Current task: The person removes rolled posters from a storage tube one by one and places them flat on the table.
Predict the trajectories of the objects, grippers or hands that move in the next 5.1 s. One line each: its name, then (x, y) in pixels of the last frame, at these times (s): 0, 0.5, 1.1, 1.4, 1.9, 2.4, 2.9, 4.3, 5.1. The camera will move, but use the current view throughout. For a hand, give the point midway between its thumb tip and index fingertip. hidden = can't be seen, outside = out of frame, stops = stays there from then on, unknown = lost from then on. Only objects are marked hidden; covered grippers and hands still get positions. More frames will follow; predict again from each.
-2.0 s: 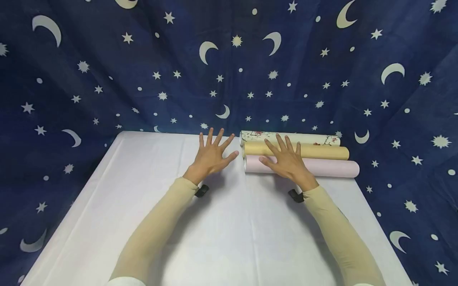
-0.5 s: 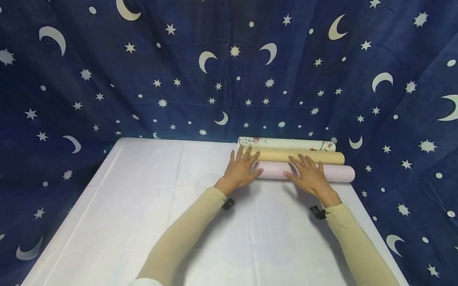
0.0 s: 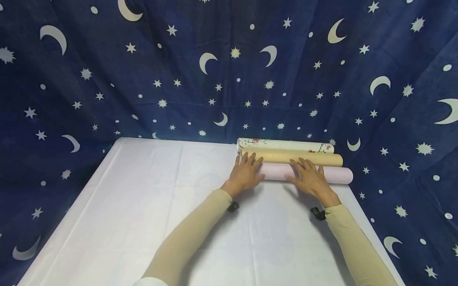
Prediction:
pink storage tube: (297, 173) (297, 173) (298, 174) (298, 175) (296, 177) (289, 177) (279, 178) (251, 185) (251, 184)
left hand: (265, 167) (263, 171) (264, 172) (264, 173) (256, 175) (246, 176) (234, 178) (212, 185) (192, 176)
right hand: (291, 169) (292, 173) (298, 174) (298, 175) (293, 177) (284, 179) (273, 179) (250, 185) (242, 183)

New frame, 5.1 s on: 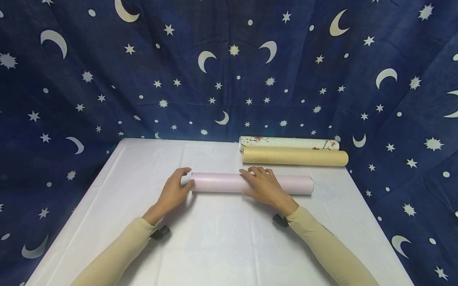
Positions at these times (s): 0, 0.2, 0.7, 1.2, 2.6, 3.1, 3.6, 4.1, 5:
left hand: (193, 176) (191, 178) (191, 179) (192, 179) (191, 181) (189, 180) (186, 180) (183, 181) (179, 178)
right hand: (243, 182) (236, 181) (221, 183) (217, 182) (218, 182) (218, 183) (221, 183) (222, 184) (230, 182)

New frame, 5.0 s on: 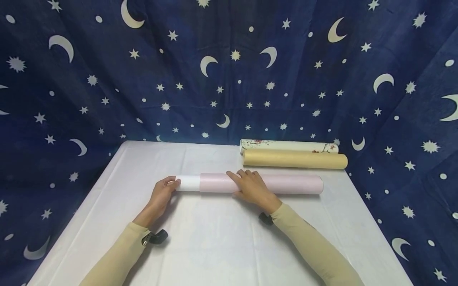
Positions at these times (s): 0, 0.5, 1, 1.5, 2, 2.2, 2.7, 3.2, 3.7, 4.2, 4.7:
pink storage tube: (261, 184) (265, 185) (268, 185) (270, 185) (275, 185) (277, 185) (280, 184) (282, 184) (287, 185) (290, 183) (296, 183)
glossy photo poster with white back: (188, 183) (189, 182) (189, 182) (190, 181) (192, 181) (193, 181) (194, 180) (193, 180) (194, 179) stops
left hand: (180, 180) (178, 180) (177, 179) (175, 178) (174, 177) (175, 177) (173, 177) (170, 176) (166, 174) (164, 173) (162, 172)
right hand: (231, 184) (235, 185) (237, 184) (240, 184) (245, 184) (246, 184) (250, 184) (252, 183) (256, 183) (259, 182) (265, 182)

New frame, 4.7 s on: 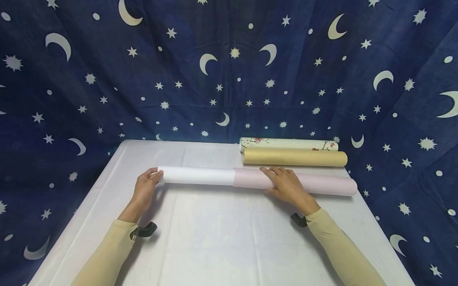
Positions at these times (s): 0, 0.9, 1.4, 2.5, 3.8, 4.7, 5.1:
pink storage tube: (296, 181) (307, 183) (302, 175) (300, 167) stops
glossy photo poster with white back: (196, 176) (190, 173) (187, 173) (196, 171) (225, 157) (217, 160) (217, 160)
left hand: (161, 171) (147, 170) (143, 169) (150, 162) (170, 153) (212, 169) (207, 168)
right hand: (265, 180) (276, 179) (274, 174) (275, 167) (255, 168) (245, 172) (250, 168)

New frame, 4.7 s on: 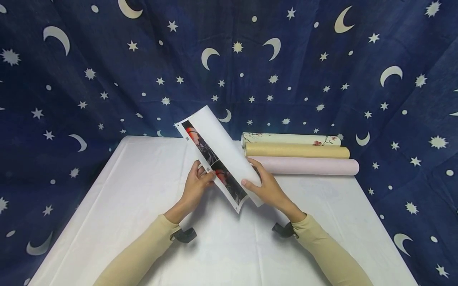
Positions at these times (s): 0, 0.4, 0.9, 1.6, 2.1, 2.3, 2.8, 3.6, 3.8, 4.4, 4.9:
glossy photo poster with white back: (219, 158) (218, 158) (227, 160) (230, 167) (230, 167) (230, 167) (227, 166) (204, 162) (199, 162) (185, 160) (176, 157)
left hand: (213, 167) (209, 166) (207, 167) (200, 163) (201, 169) (200, 169) (196, 168) (173, 167) (167, 167) (155, 164) (147, 160)
right hand: (247, 170) (252, 166) (255, 167) (261, 168) (260, 171) (261, 170) (256, 169) (234, 166) (228, 166) (214, 165) (205, 163)

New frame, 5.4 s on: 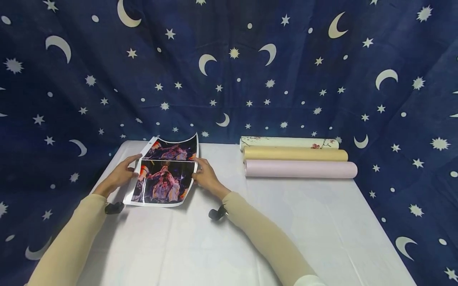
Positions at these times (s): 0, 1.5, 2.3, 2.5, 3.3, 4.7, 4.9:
glossy photo poster with white back: (166, 161) (157, 167) stops
left hand: (139, 165) (133, 163) (147, 148) (161, 148) (195, 143) (231, 144) (233, 143)
right hand: (193, 167) (192, 164) (217, 152) (226, 151) (259, 150) (283, 145) (283, 144)

